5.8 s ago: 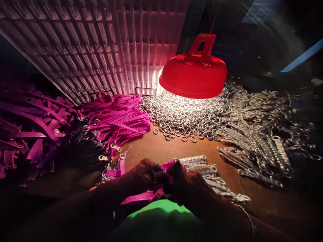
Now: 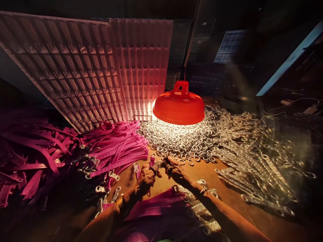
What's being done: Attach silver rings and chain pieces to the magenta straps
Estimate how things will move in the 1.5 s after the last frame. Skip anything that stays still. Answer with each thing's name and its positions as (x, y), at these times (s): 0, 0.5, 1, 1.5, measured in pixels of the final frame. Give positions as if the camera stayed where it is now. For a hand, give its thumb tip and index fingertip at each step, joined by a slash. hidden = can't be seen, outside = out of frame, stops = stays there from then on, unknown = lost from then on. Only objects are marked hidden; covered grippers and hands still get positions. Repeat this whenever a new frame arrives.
magenta strap: hidden hidden (151, 183) (154, 177)
silver chain piece: hidden hidden (168, 168) (165, 160)
right hand: (164, 164)/(165, 167) (165, 164)/(163, 165) (176, 140)/(176, 144) (166, 154)/(166, 160)

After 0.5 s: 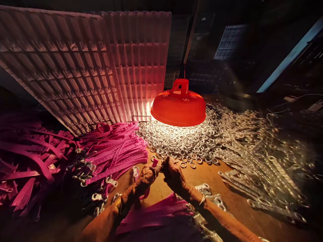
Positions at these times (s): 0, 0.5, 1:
magenta strap: hidden (150, 191) (154, 185)
silver chain piece: hidden (168, 175) (165, 165)
right hand: (165, 168)/(164, 169) (177, 143)/(176, 148) (166, 159)/(166, 165)

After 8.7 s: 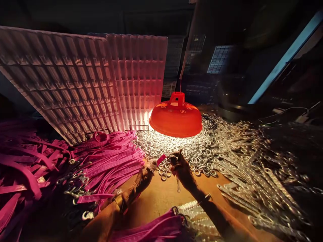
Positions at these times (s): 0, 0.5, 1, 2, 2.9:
magenta strap: hidden (134, 193) (133, 193) (126, 228) (129, 229)

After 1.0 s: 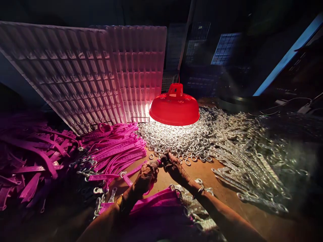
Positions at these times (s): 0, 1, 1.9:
magenta strap: (135, 171) (130, 195) (132, 197)
left hand: (158, 162)/(160, 168) (169, 215)/(162, 229) (167, 217)/(158, 235)
right hand: (163, 158)/(165, 163) (173, 239)/(167, 218) (168, 238)/(169, 227)

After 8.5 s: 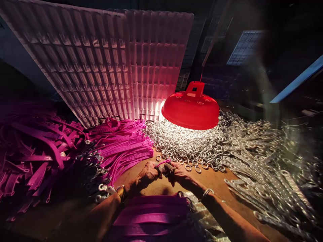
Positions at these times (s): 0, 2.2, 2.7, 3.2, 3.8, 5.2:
magenta strap: (161, 163) (158, 192) (158, 225) (132, 219) (131, 217) hidden
left hand: (164, 172)/(162, 173) (172, 166)/(167, 173) (185, 208)/(180, 220) (184, 241)/outside (182, 237)/outside unknown
right hand: (163, 165)/(165, 172) (170, 158)/(171, 160) (180, 226)/(180, 209) unknown

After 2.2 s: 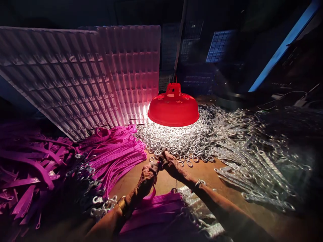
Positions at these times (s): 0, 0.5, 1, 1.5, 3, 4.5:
magenta strap: (151, 192) (151, 224) (126, 224) (125, 223) hidden hidden
left hand: (162, 165)/(158, 172) (173, 202)/(170, 214) (175, 234)/outside (173, 231)/outside unknown
right hand: (160, 157)/(161, 160) (174, 221)/(173, 205) unknown

